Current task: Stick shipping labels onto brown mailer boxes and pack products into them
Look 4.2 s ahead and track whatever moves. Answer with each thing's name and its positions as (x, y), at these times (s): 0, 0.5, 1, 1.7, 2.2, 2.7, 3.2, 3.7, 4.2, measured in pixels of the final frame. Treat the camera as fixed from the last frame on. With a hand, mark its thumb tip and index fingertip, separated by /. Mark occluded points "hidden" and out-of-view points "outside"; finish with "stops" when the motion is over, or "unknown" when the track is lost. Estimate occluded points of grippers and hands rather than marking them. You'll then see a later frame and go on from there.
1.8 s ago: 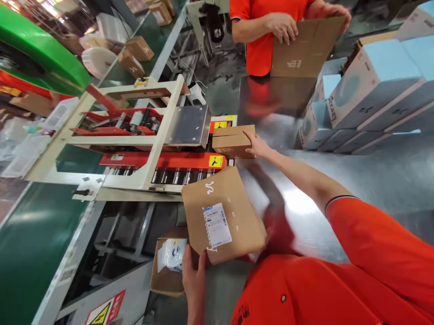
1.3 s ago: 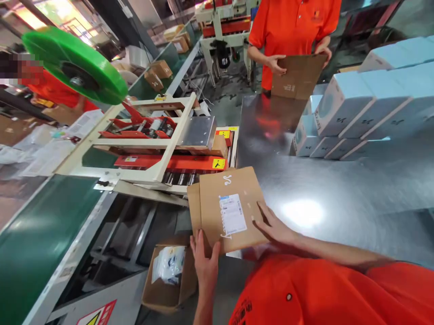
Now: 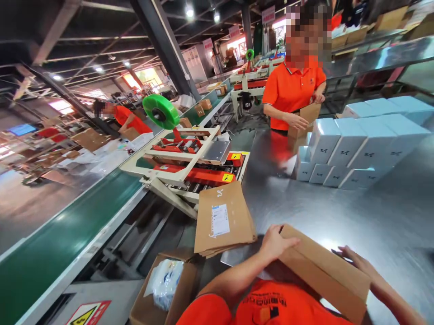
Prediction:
stack of flat labeled mailer boxes: (224, 219) (224, 219) (224, 219) (224, 219) (224, 219) (224, 219) (224, 219) (224, 219) (233, 211)
brown mailer box: (322, 271) (298, 233) (344, 251) (362, 260) (366, 260) (369, 243) (353, 233) (364, 251) (299, 199)
light blue product box: hidden hidden hidden outside (419, 257) (419, 257) (419, 257) hidden hidden
left hand: (303, 241)/(291, 227) (278, 206)/(277, 197) (317, 216)/(318, 207) (334, 217)/(335, 210) (350, 267)/(348, 265) (349, 244)/(347, 252) (354, 246)/(349, 246) (350, 229)/(352, 213) (256, 200)/(249, 184)

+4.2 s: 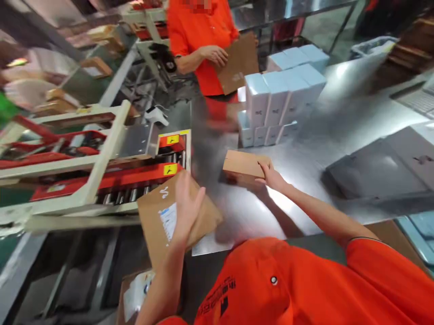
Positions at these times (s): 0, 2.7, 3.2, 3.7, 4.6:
stack of flat labeled mailer boxes: (178, 217) (225, 213) stops
brown mailer box: hidden hidden (283, 205) (282, 222) (297, 204)
light blue product box: (410, 161) (410, 161) (332, 168) (293, 201) hidden
right hand: (255, 180)/(258, 162) (369, 182)/(384, 165) (401, 193)/(385, 174) (327, 225)/(312, 200) (334, 199)/(312, 195)

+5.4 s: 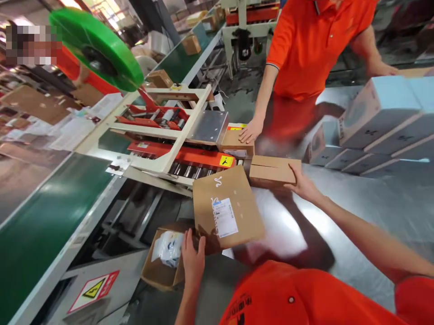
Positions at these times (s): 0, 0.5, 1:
stack of flat labeled mailer boxes: (227, 209) (224, 214) (221, 217)
brown mailer box: (275, 172) (265, 160) (234, 147)
left hand: (201, 238)/(192, 230) (199, 238)/(195, 232) (197, 240)/(194, 242)
right hand: (285, 185)/(289, 166) (272, 169)/(281, 151) (239, 152)/(250, 135)

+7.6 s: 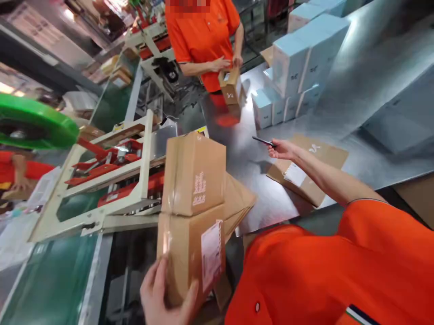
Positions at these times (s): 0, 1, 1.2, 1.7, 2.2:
utility knife: (264, 142) (288, 128) (289, 130) (289, 131) (349, 131)
right hand: (268, 141)/(266, 145) (292, 131)/(298, 134) (293, 131)/(298, 135) (294, 133)/(300, 137) (351, 142)/(349, 148)

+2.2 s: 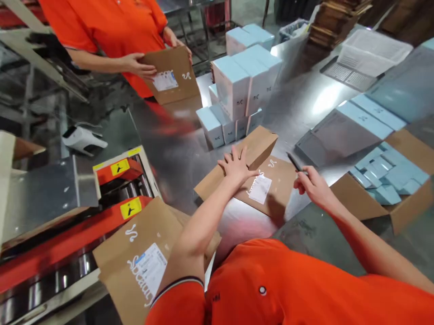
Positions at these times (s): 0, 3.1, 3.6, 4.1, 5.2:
stack of flat labeled mailer boxes: (146, 262) (146, 262) (146, 262) (166, 262) (165, 274)
taped brown mailer box: (237, 164) (148, 197) (186, 174) hidden hidden
utility knife: (296, 164) (210, 154) hidden hidden hidden
left hand: (257, 174)/(241, 149) (7, 241)/(77, 214) (164, 201)/(156, 194) (134, 300)/(105, 317) outside
right hand: (299, 176)/(297, 179) (199, 149)/(198, 140) (200, 150)/(203, 156) unknown

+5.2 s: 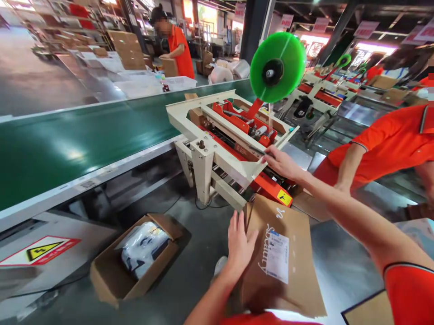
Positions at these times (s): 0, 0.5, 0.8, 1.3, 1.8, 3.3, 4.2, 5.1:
stack of flat labeled mailer boxes: (281, 257) (276, 252) (276, 252) (276, 252) (276, 252) (276, 249) (279, 255) (281, 261)
left hand: (253, 227)/(242, 210) (240, 167)/(243, 171) unknown
right hand: (263, 158)/(260, 158) (260, 200)/(261, 179) (279, 217)/(278, 202) (282, 227)/(280, 213) (282, 228)/(277, 218) (309, 230)/(301, 225) (321, 242)/(311, 235) (323, 279)/(314, 254)

